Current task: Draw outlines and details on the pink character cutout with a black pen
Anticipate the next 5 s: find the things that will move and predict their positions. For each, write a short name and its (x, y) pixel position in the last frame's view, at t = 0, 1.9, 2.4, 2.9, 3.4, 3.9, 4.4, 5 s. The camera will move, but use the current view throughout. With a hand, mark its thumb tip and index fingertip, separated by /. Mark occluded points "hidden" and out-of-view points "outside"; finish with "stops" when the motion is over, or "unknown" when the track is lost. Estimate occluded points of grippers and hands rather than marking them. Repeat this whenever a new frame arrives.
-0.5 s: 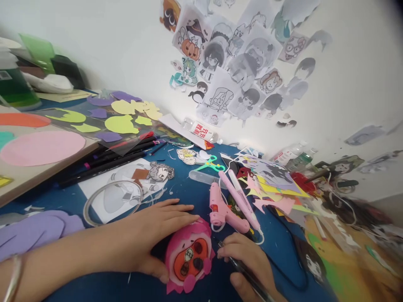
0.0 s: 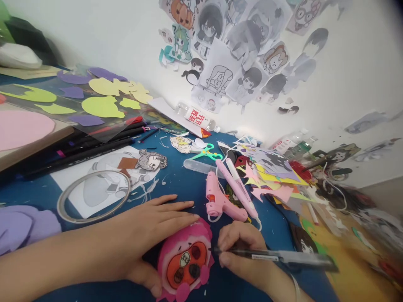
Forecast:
black pen: (268, 256) (260, 245) (266, 247) (275, 249) (280, 231) (270, 245) (268, 255) (268, 256)
pink character cutout: (186, 260) (185, 255) (186, 259) (186, 258) (188, 255) (189, 274) stops
left hand: outside/(198, 221) (172, 299)/(202, 220) outside/(201, 222) (170, 294)/(202, 223) outside/(198, 224) outside/(205, 237) outside/(202, 234) (164, 298)/(203, 234)
right hand: (221, 254)/(225, 255) (217, 232)/(229, 246) (218, 236)/(231, 260) (212, 245)/(241, 264) (239, 220)/(240, 240) (218, 242)/(239, 256) (214, 254)/(234, 264) (214, 252)/(237, 266)

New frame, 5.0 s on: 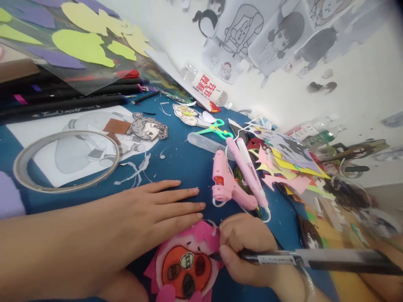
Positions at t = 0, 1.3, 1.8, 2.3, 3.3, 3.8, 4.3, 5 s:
black pen: (290, 258) (289, 258) (296, 250) (350, 270) hidden hidden outside outside
pink character cutout: (186, 263) (186, 263) (186, 264) (185, 267) (185, 253) (184, 251) (183, 250) (182, 264)
left hand: (155, 280)/(205, 219) (156, 276)/(206, 221) (148, 294)/(205, 218) outside/(203, 222) outside/(200, 222) unknown
right hand: (218, 243)/(245, 263) (222, 250)/(249, 264) (224, 242)/(250, 255) (269, 225)/(258, 236) unknown

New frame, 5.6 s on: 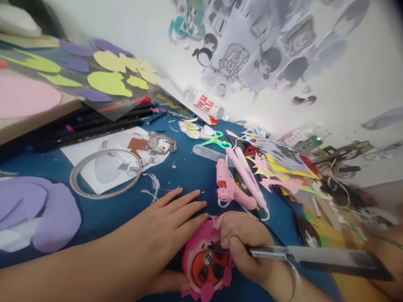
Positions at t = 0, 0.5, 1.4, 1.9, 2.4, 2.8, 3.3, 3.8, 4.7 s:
black pen: (283, 253) (269, 255) (247, 257) (220, 250) (221, 254) (219, 252) stops
left hand: (195, 287)/(208, 218) (200, 277)/(210, 224) (199, 280)/(211, 236) (193, 290)/(212, 234) (193, 288)/(212, 237) (197, 282)/(211, 238) (192, 291)/(210, 236) (202, 285)/(211, 228) (201, 291)/(211, 231)

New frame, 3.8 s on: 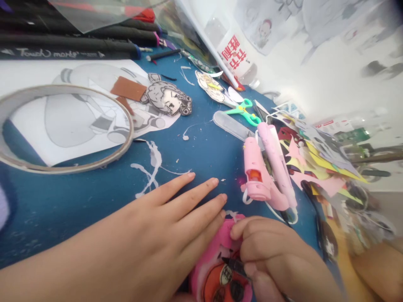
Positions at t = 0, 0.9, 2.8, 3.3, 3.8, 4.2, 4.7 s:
left hand: outside/(227, 229) outside/(225, 231) outside/(226, 230) (211, 297)/(224, 218) (202, 196)/(187, 203) (202, 193)/(182, 201) (208, 209)/(250, 196)

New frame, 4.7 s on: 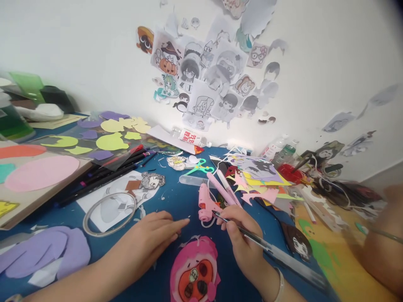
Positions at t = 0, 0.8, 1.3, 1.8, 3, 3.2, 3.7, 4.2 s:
black pen: (263, 244) (253, 235) (248, 233) (260, 242) (259, 247) (261, 242) (264, 256) (268, 261)
pink character cutout: (195, 273) (195, 273) (195, 273) (195, 273) (190, 264) (193, 257) stops
right hand: (229, 219)/(220, 222) (229, 215)/(219, 217) (224, 219)/(219, 216) (227, 219)/(220, 221) (221, 244)/(225, 250) (219, 237)/(234, 256) (222, 242)/(232, 268) (216, 250)/(234, 269)

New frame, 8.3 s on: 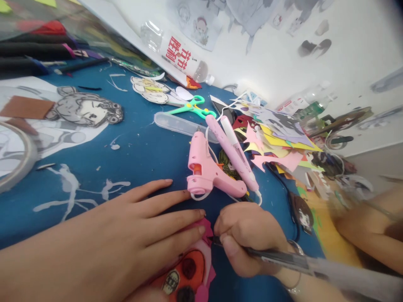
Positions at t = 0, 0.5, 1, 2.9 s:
black pen: hidden hidden (323, 275) outside
pink character cutout: hidden hidden (181, 280) (149, 242)

